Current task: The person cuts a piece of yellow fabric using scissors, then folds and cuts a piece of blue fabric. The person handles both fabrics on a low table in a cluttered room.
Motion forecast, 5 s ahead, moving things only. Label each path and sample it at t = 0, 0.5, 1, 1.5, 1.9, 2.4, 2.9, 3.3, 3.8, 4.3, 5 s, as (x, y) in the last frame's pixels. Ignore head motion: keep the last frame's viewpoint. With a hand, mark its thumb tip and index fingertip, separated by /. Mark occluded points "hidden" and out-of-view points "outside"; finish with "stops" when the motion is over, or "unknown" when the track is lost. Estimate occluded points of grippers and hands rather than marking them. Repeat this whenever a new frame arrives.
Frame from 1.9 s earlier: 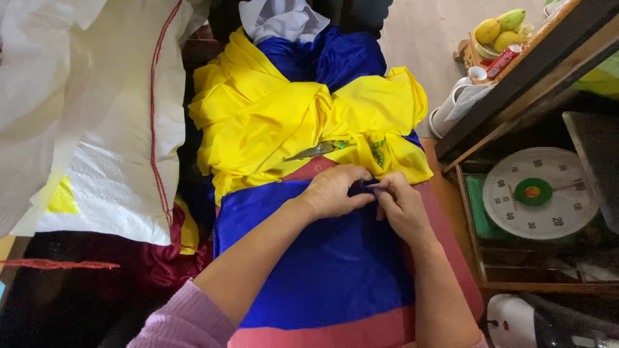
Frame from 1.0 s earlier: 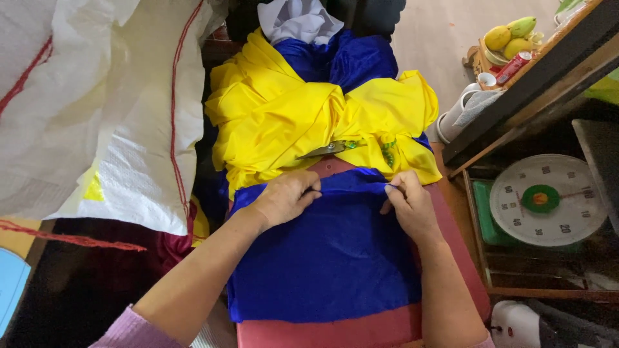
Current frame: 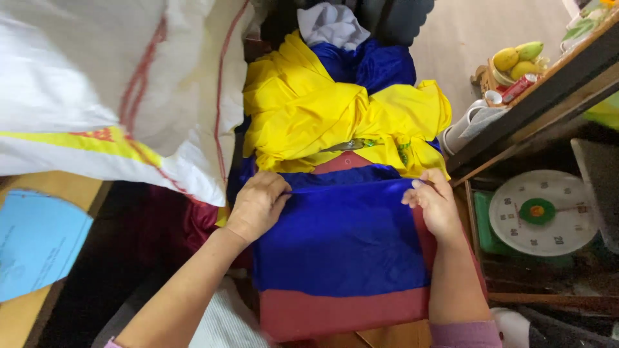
blue velvet fabric piece: (339, 234) (343, 252) (366, 285) (378, 297) (417, 265) (395, 289) (309, 335) (298, 308) (289, 302) (283, 296) (285, 296)
left hand: (288, 194)/(288, 194) (278, 224)/(278, 225) (255, 231)/(250, 237) (238, 245)/(237, 243) (278, 199)/(272, 204) (260, 286)/(253, 284) outside outside/(294, 336) (377, 306)/(377, 295) (373, 301)/(372, 293) (370, 299)/(369, 294)
right hand: (416, 182)/(419, 179) (466, 216)/(475, 217) (564, 233)/(577, 235) outside outside outside outside (397, 288)/(392, 286) (377, 152)/(372, 149) (383, 160)/(377, 140) (390, 157)/(382, 148)

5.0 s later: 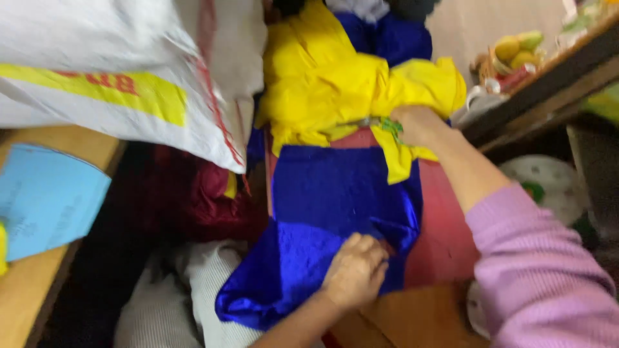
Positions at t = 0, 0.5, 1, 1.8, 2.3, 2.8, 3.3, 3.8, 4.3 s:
blue velvet fabric piece: (300, 261) (296, 265) (296, 265) (293, 268) (291, 270) (292, 271) (293, 271) (291, 265) (295, 266)
scissors with green-yellow handles: (372, 123) (388, 114) (424, 117) (518, 307) (497, 294) (496, 291) (494, 244) (375, 123) (374, 120)
left hand: (383, 263)/(382, 259) (384, 268)/(380, 266) (386, 272)/(381, 272) (387, 270)/(380, 273) (387, 272)/(382, 275) (387, 272)/(381, 276) (387, 275)/(383, 276) (382, 272)/(386, 270) (381, 262)/(386, 259)
right hand: (400, 132)/(392, 122) (411, 124)/(412, 116) (444, 139)/(437, 99) (553, 337)/(532, 326) (526, 316)/(512, 312) (524, 318)/(512, 311) (519, 279)/(504, 256) (401, 138)/(392, 119) (384, 184)/(386, 175)

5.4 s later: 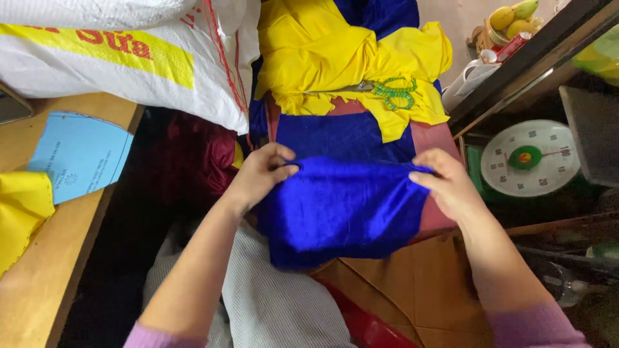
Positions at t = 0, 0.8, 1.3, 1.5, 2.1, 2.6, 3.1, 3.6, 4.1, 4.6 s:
blue velvet fabric piece: (340, 208) (350, 161) (342, 169) (342, 180) (344, 177) (351, 110) (355, 173) (356, 197) (354, 191) (350, 188)
blue velvet fabric offcut: (339, 137) (339, 137) (339, 137) (339, 137) (339, 137) (339, 137) (339, 137) (332, 129) (346, 107) (383, 79)
left hand: (296, 171)/(292, 163) (315, 148)/(314, 141) (328, 248)/(326, 220) (318, 251)/(320, 238) (310, 237)/(312, 241) (287, 69)/(289, 64) (286, 221)/(308, 214) (344, 212)/(344, 185) (341, 187)/(339, 176) (309, 141)/(306, 135)
right hand: (409, 176)/(413, 161) (393, 122)/(400, 104) (412, 213)/(419, 221) (405, 232)/(414, 228) (422, 215)/(422, 209) (459, 72)/(464, 65) (449, 213)/(443, 209) (352, 122)/(353, 111) (364, 75)/(366, 62) (409, 159)/(416, 154)

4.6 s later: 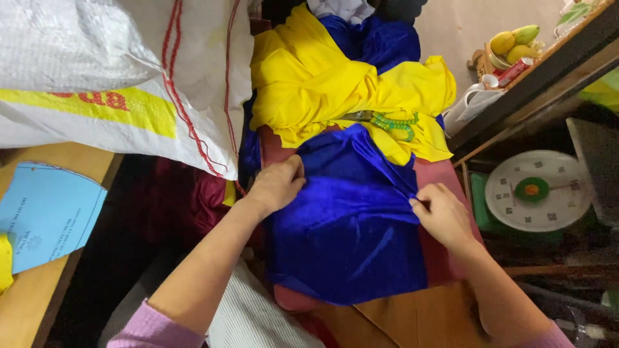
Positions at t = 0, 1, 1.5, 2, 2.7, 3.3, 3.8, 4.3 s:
blue velvet fabric piece: (348, 230) (347, 236) (339, 223) (348, 220) (337, 228) (335, 235) hidden hidden
left hand: (304, 185)/(301, 179) (336, 206)/(322, 175) (346, 232)/(346, 199) (312, 226)/(318, 196) (316, 319)/(316, 311) outside/(289, 323) outside outside
right hand: (411, 204)/(419, 199) (400, 207)/(407, 205) (355, 190)/(349, 172) (392, 206)/(385, 182) (373, 232)/(366, 216) (335, 203)/(336, 169) unknown

